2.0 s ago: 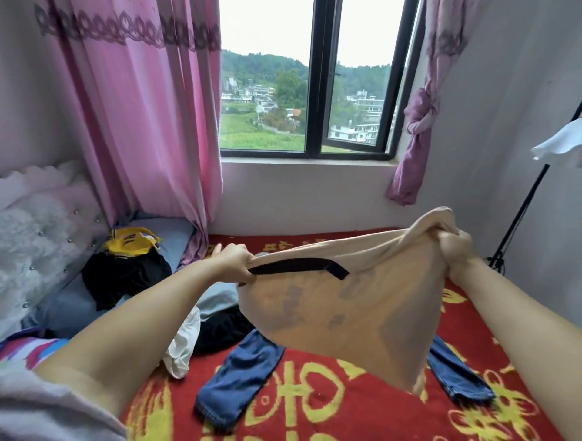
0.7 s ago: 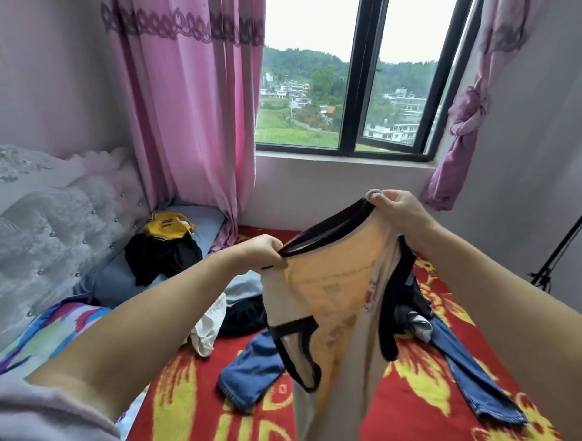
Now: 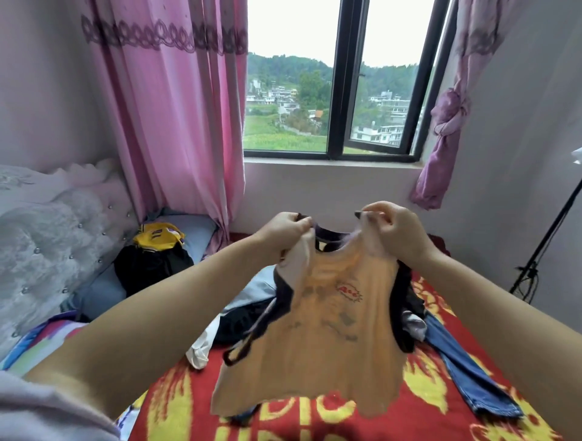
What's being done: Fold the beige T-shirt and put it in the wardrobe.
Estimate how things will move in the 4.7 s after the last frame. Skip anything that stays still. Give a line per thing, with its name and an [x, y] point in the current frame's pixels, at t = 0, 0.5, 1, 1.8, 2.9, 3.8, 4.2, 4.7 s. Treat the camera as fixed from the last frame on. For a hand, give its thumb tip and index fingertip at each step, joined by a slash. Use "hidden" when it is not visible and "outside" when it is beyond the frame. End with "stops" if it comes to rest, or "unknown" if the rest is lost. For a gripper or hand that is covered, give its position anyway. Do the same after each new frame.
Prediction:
beige T-shirt with dark trim: [326, 323] [298, 330] [348, 315] [384, 285] [343, 424] [351, 408] [347, 422] [349, 419]
left hand: [311, 220]/[316, 231] [317, 204]/[315, 185] [349, 232]/[350, 233] [385, 193]/[381, 197] outside outside [309, 422]/[310, 425] [303, 416]/[300, 416]
right hand: [369, 214]/[360, 213] [333, 231]/[318, 201] [369, 237]/[365, 235] [450, 213]/[438, 216] outside outside outside outside/[384, 431]

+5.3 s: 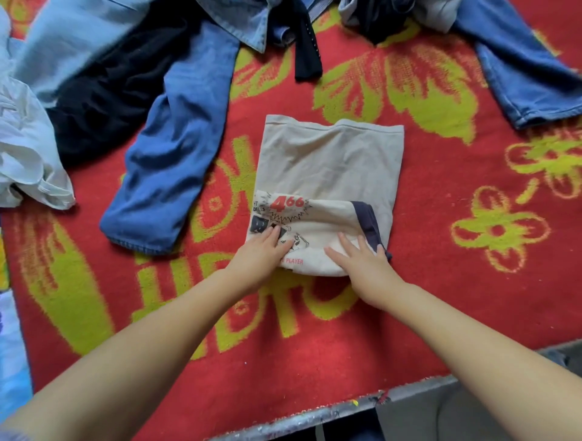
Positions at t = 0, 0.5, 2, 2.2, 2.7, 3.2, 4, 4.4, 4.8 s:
beige T-shirt with dark trim: [326, 195] [320, 219] [248, 158] [52, 160] hidden hidden hidden hidden outside
left hand: [269, 254]/[290, 235] [261, 173]/[261, 180] [173, 184]/[218, 146] outside unknown
right hand: [362, 269]/[326, 246] [372, 180]/[373, 176] [304, 162]/[254, 138] [133, 141]/[37, 116] unknown

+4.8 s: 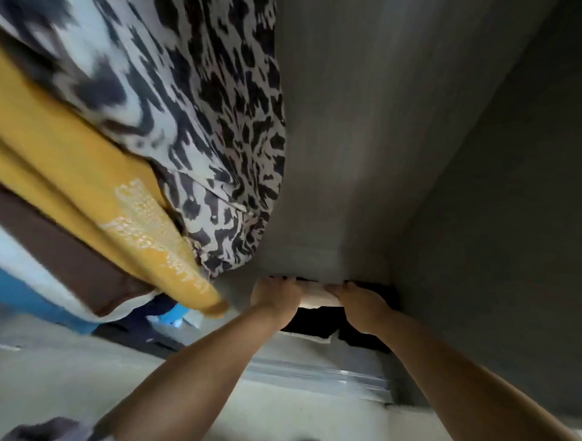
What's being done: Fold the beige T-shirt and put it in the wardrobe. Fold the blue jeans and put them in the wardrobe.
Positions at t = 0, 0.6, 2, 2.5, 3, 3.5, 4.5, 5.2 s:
beige T-shirt with dark trim: [313, 295] [300, 304] [305, 321] [305, 321] hidden hidden hidden hidden
left hand: [291, 289]/[304, 281] [279, 313]/[292, 301] [382, 148]/[383, 136] unknown
right hand: [347, 299]/[323, 279] [308, 326]/[299, 308] [486, 169]/[499, 162] unknown

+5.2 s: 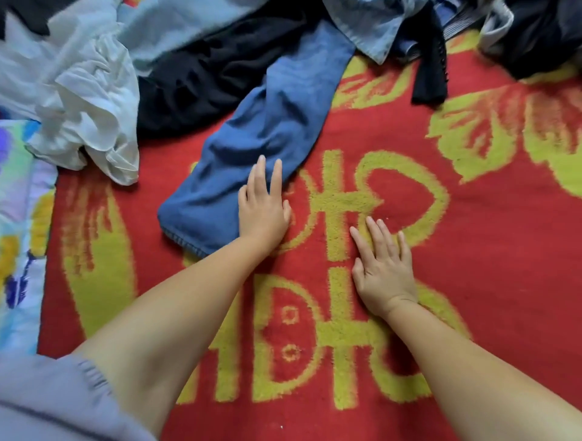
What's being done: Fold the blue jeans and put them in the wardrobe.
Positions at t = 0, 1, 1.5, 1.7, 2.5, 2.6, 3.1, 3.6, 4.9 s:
right hand: [358, 258]/[355, 226] outside unknown

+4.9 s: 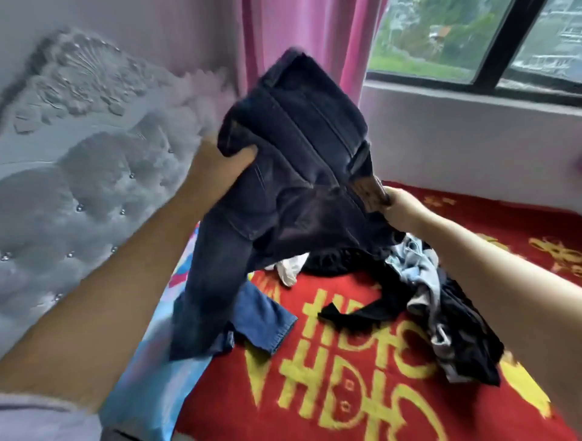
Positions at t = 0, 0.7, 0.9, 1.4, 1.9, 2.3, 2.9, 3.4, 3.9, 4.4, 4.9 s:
blue jeans: [277, 195] [418, 424] [437, 439] [427, 433] [413, 436] [386, 421] [384, 422] [362, 403] [358, 395] [357, 399] [347, 418]
left hand: [254, 147]/[251, 140] outside outside outside [293, 439]/[300, 431] outside outside [230, 371]/[229, 363] [299, 328]/[312, 307] [263, 321]/[258, 317] [211, 368]/[221, 362]
right hand: [379, 209]/[366, 204] outside outside outside outside outside outside [360, 428]/[368, 434] [368, 344]/[371, 328] [391, 353]/[391, 348] outside/[352, 422]

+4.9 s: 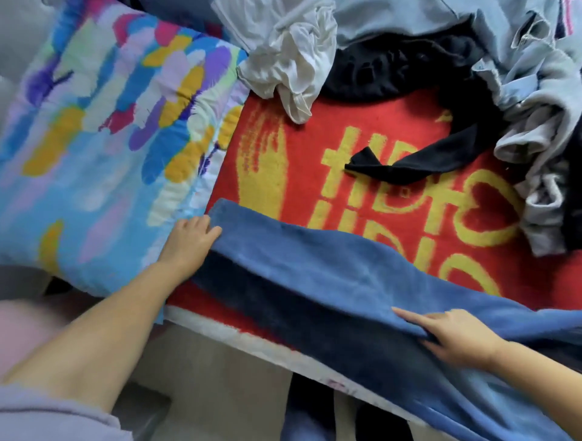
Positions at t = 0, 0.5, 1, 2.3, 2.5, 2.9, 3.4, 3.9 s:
blue jeans: [382, 305] [417, 338] [473, 368] [496, 366] [486, 364] [502, 395] [427, 348] [405, 337]
left hand: [192, 244]/[205, 235] [329, 318]/[339, 299] [516, 357]/[521, 341] outside/[576, 365] [580, 420]/[549, 375] [564, 345]/[576, 364] [472, 332]/[476, 331] [495, 356]/[497, 319]
right hand: [416, 335]/[387, 303] [438, 361]/[412, 337] outside outside outside [571, 392]/[556, 379] [560, 376]/[564, 341] [540, 339]/[537, 325]

